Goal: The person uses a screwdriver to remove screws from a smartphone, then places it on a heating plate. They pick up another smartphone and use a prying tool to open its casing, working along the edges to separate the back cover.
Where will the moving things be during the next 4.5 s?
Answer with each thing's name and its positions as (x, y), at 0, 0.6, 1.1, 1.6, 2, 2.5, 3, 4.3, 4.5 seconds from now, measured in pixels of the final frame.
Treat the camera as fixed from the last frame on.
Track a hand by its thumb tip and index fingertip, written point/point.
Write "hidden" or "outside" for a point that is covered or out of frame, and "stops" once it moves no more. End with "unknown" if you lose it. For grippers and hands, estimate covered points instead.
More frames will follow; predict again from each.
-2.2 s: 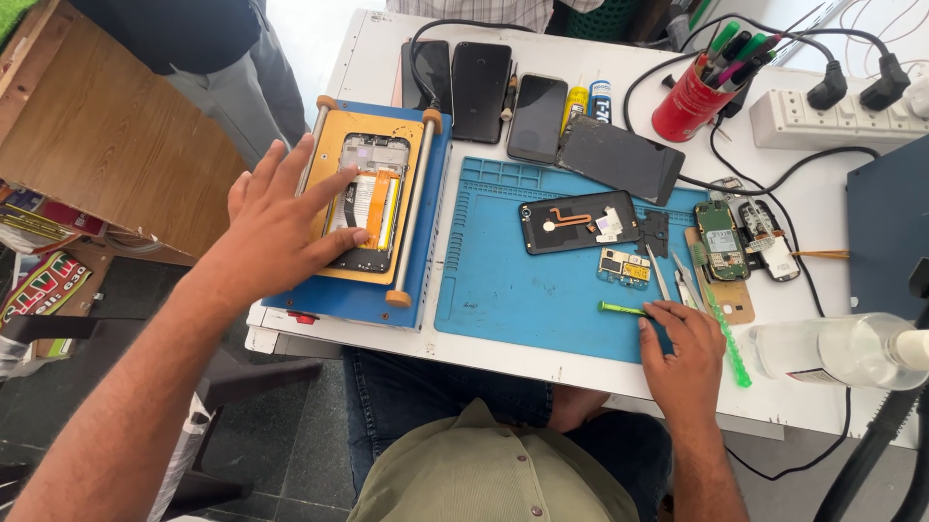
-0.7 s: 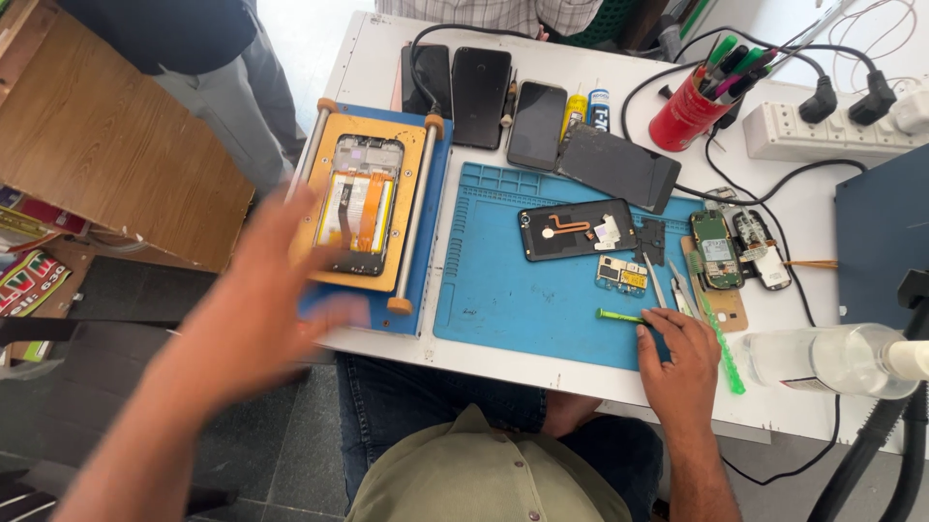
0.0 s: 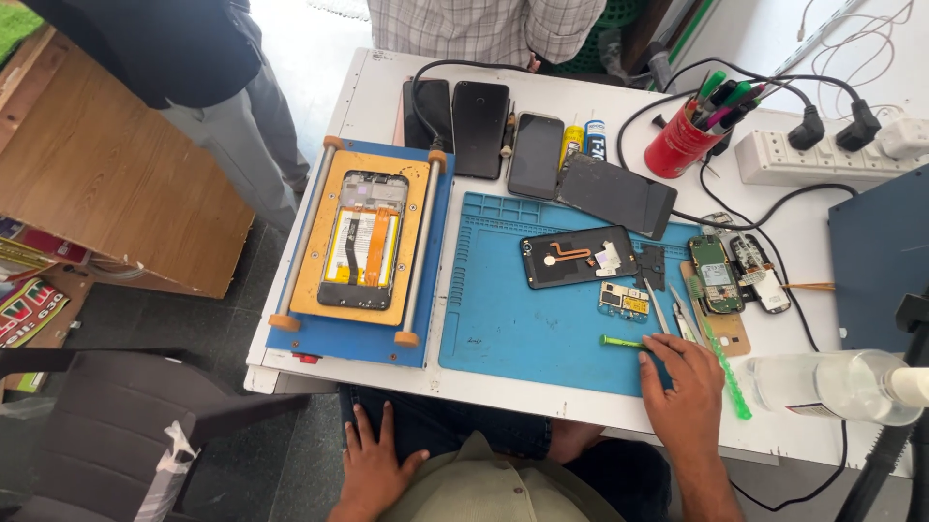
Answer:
green precision screwdriver: (636, 345) (636, 347) (645, 343) (646, 354) (644, 351) (651, 346) (651, 363) (627, 361) (623, 360)
left hand: (430, 451)/(385, 400) (432, 442)/(387, 395) (433, 442)/(388, 395) (432, 440)/(388, 392) (432, 439)/(388, 393) (433, 438)/(388, 392) (434, 438)/(388, 390) (421, 469)/(395, 417) (393, 518)/(390, 492)
right hand: (642, 359)/(645, 341) (645, 360)/(642, 343) (662, 363)/(652, 339) (635, 361)/(646, 341) (662, 370)/(649, 340) (668, 365)/(676, 351) (670, 370)/(687, 350) (620, 361)/(626, 344) (617, 364)/(622, 345)

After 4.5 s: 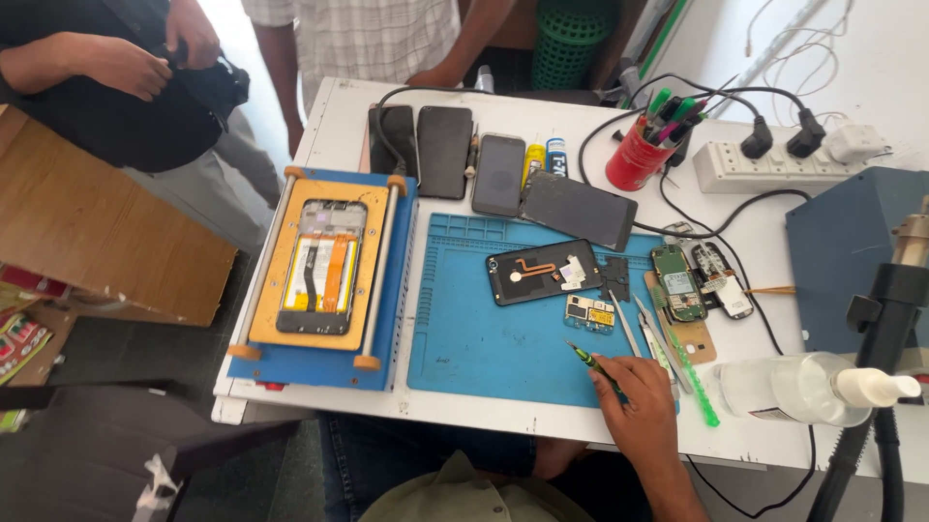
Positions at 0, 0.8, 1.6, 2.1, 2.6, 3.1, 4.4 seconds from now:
green precision screwdriver: (598, 371) (589, 372) (586, 371) (587, 372) (589, 370) (594, 350) (601, 356)
white-backed smartphone: (393, 141) (393, 141) (388, 137) (364, 130) (326, 99) (481, 388) (526, 396)
left hand: outside/(372, 518) (419, 155)/(379, 154) (408, 168)/(360, 105) (421, 110)/(343, 80) (366, 76)/(334, 36) (443, 367)/(520, 347) (456, 348)/(491, 330)
right hand: (592, 376)/(597, 356) (587, 378)/(589, 359) (586, 383)/(588, 362) (587, 382)/(589, 362) (588, 377)/(589, 358) (600, 363)/(597, 341) (590, 408)/(564, 384)

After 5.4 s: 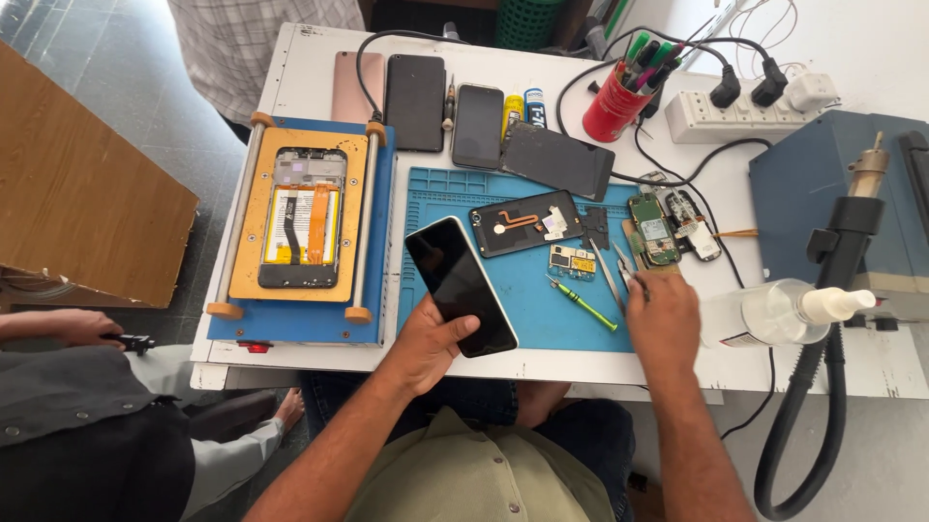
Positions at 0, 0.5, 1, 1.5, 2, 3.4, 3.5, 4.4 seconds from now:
white-backed smartphone: (460, 287) (466, 295) (456, 296) (450, 308) (449, 314) (454, 301) (455, 299) (466, 305)
metal tweezers: (627, 267) (641, 260) (609, 362) (578, 370) (585, 384) (582, 372) (581, 369) (580, 352)
left hand: (477, 319)/(476, 282) (476, 329)/(478, 293) (465, 330)/(473, 299) (463, 338)/(477, 313) (465, 342)/(469, 317) (470, 329)/(471, 294) (472, 327)/(469, 290) (489, 353)/(465, 276)
right hand: (632, 283)/(640, 275) (646, 272)/(651, 271) (627, 334)/(620, 306) (544, 366)/(538, 341) (530, 370)/(530, 364) (520, 354)/(518, 349) (521, 351)/(520, 347) (523, 358)/(524, 354)

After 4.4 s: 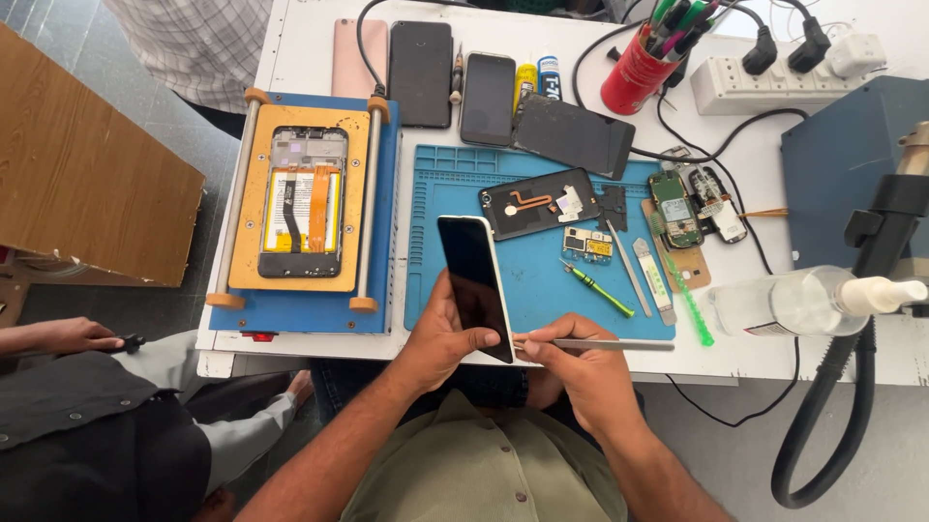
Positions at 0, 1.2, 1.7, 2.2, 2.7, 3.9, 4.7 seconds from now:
metal tweezers: (597, 344) (601, 368) (597, 376) (587, 387) (579, 362) (655, 244) (654, 253)
left hand: (500, 339)/(475, 259) (491, 328)/(463, 253) (492, 327)/(470, 270) (492, 325)/(462, 261) (484, 311)/(458, 259) (474, 300)/(472, 266) (480, 307)/(477, 270)
right hand: (534, 343)/(535, 339) (526, 349)/(534, 347) (525, 349)/(528, 348) (523, 347)/(525, 346) (528, 316)/(529, 313) (645, 256)/(659, 268) (533, 314)/(531, 315)

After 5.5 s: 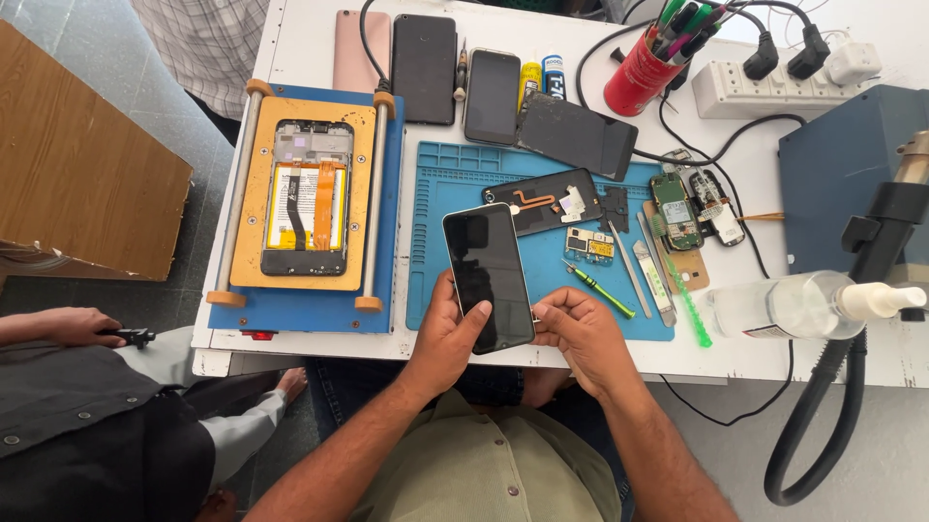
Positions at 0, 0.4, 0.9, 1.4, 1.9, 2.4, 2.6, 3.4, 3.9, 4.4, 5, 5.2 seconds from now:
white-backed smartphone: (488, 278) (484, 277) (471, 279) (472, 282) (474, 281) (474, 281) (475, 280) (473, 300) (476, 293) (475, 293) (471, 297) (463, 290)
flat metal prying tool with green label: (655, 283) (655, 283) (655, 283) (652, 271) (602, 287) (581, 291) (585, 300) (621, 301) (601, 332) (591, 349) (583, 325) (565, 322)
white SIM card tray: (539, 319) (557, 289) (549, 273) stops
left hand: (486, 305)/(480, 265) (479, 300)/(479, 264) (472, 304)/(467, 258) (474, 309)/(467, 261) (479, 309)/(472, 264) (480, 309)/(472, 264) (480, 308)/(472, 262) (487, 321)/(485, 298) (487, 312)/(484, 285) (489, 311)/(483, 286) (486, 313)/(478, 287) (480, 306)/(474, 281)
right hand: (542, 306)/(539, 311) (567, 282)/(564, 283) (589, 285)/(588, 262) (659, 284)/(665, 276) (588, 316)/(594, 281) (564, 321)/(582, 266) (581, 333)/(595, 266) (609, 317)/(591, 316) (553, 329)/(565, 325) (545, 328)/(557, 332) (538, 323)/(553, 326) (527, 314)/(541, 317)

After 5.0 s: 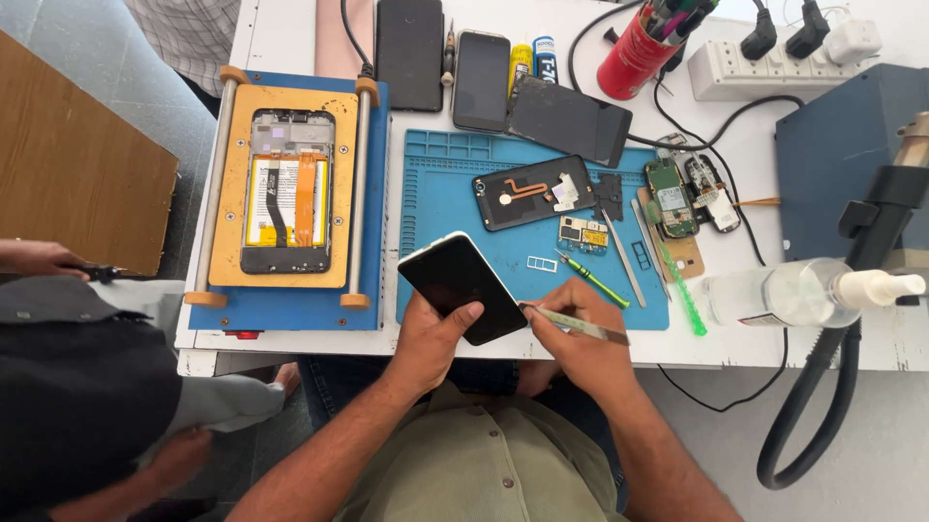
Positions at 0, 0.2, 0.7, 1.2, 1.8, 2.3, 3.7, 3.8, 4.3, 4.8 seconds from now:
white-backed smartphone: (463, 289) (455, 282) (451, 281) (452, 282) (455, 285) (459, 294) (473, 306) (469, 305) (476, 316) (484, 338)
flat metal prying tool with green label: (575, 323) (554, 321) (551, 311) (534, 319) (539, 344) (557, 363) (532, 307) (534, 326) (563, 307) (544, 315)
left hand: (479, 304)/(471, 278) (473, 298)/(467, 273) (472, 297)/(468, 276) (476, 301)/(475, 280) (475, 302)/(473, 280) (481, 312)/(481, 291) (481, 304)/(491, 285) (461, 287)/(477, 278) (472, 302)/(489, 294) (501, 336)/(510, 328)
right hand: (531, 314)/(547, 317) (520, 305)/(535, 308) (519, 293)/(537, 299) (511, 291)/(522, 295) (515, 314)/(529, 317) (513, 316)/(535, 326) (505, 290)/(519, 284) (501, 296)/(514, 290) (517, 290)/(528, 269) (499, 285)/(503, 274)

